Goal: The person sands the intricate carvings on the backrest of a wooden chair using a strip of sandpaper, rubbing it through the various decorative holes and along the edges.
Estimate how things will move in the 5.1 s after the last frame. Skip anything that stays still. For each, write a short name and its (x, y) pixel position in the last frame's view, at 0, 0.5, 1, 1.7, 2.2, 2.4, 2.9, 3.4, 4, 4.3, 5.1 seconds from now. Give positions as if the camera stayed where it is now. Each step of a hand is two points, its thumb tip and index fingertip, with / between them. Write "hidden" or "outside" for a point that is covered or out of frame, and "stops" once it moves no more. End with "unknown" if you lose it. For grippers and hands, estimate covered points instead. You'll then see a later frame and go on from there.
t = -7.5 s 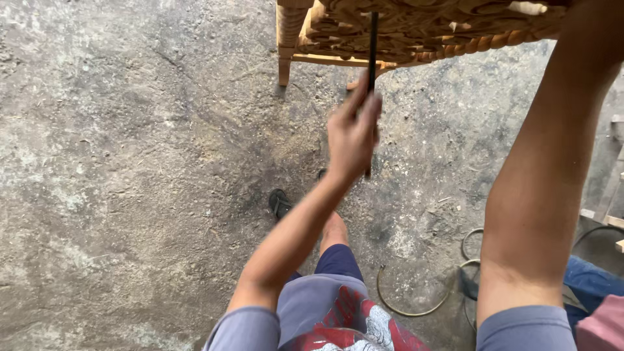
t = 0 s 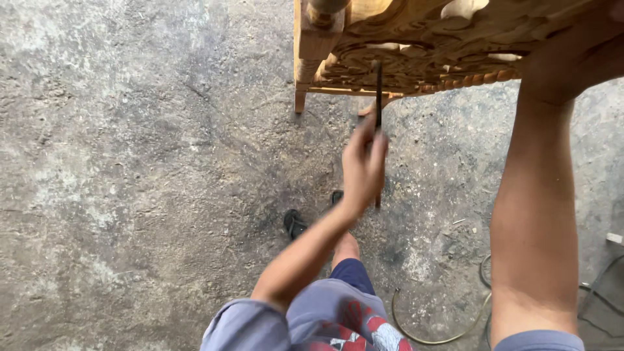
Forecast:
long dark sandpaper-wrapped stick: (378, 127) (372, 119) (342, 206) (411, 171) (421, 136) (424, 131) (437, 99) (437, 142) (437, 135) (425, 110) (437, 140)
left hand: (383, 132)/(381, 112) (374, 130)/(367, 103) (355, 238)/(345, 220) (410, 151)/(402, 142) (417, 86)/(409, 89) (409, 85)/(399, 50) (399, 90)/(384, 50) (371, 68)/(343, 52) (368, 66)/(335, 46) (359, 70)/(327, 51) (370, 61)/(327, 44)

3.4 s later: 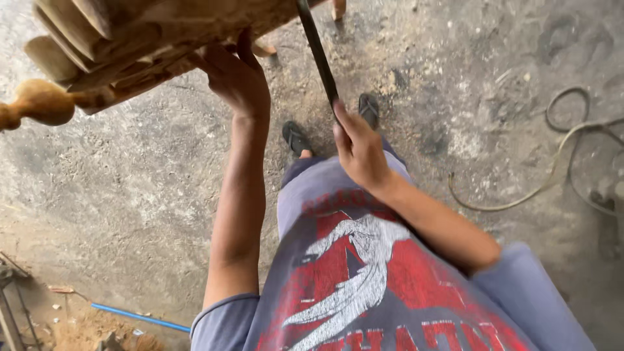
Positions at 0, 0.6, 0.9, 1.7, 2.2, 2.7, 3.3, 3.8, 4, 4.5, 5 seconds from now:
long dark sandpaper-wrapped stick: (328, 80) (317, 76) (312, 44) (331, 75) (314, 49) (298, 47) (317, 51) (335, 49) (333, 44) (321, 46) (342, 72)
left hand: (245, 31)/(209, 36) (242, 30)/(195, 38) (240, 39)/(198, 45) (232, 29)/(185, 43) (225, 31)/(172, 46) (224, 36)/(174, 51) (241, 29)/(201, 43) (242, 19)/(191, 32) (245, 21)/(197, 33) (245, 17)/(194, 26) (237, 14)/(183, 16)
right hand: (330, 105)/(331, 79) (326, 110)/(326, 87) (324, 72)/(319, 44) (332, 91)/(330, 60) (318, 78)/(316, 43) (311, 76)/(305, 46) (315, 71)/(313, 40) (339, 77)/(337, 47) (336, 62)/(331, 38) (338, 66)/(323, 49) (342, 83)/(336, 53)

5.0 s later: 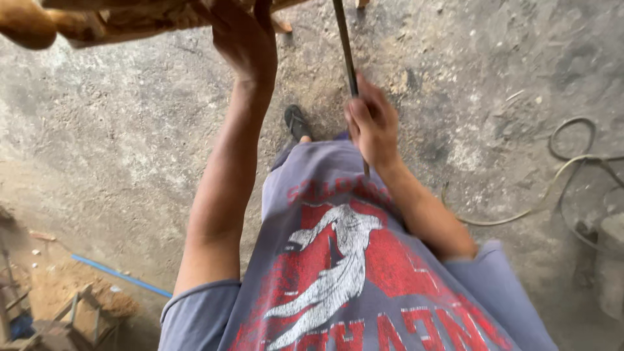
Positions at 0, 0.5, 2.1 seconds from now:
long dark sandpaper-wrapped stick: (350, 74) (314, 14) (310, 55)
right hand: (349, 85)/(348, 54) (319, 36)/(313, 6) (316, 80)/(312, 50)

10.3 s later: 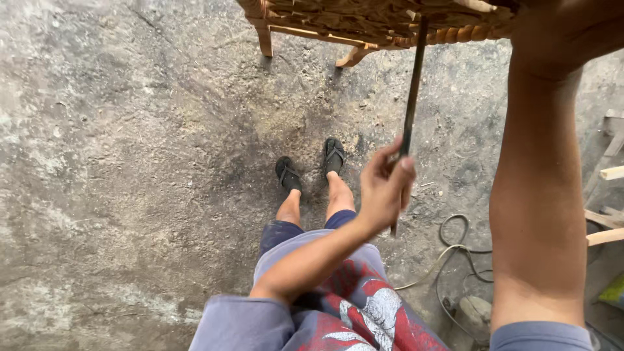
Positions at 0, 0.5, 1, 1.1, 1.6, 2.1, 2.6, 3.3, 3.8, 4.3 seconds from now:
long dark sandpaper-wrapped stick: (409, 119) (431, 53) (424, 123) (424, 120) (462, 133) (519, 64) (469, 134) (468, 121) (492, 58) (482, 123)
left hand: (414, 139)/(411, 114) (427, 89)/(433, 81) (418, 168)/(419, 142) (414, 157)/(415, 136) (443, 65)/(446, 2) outside outside outside outside outside

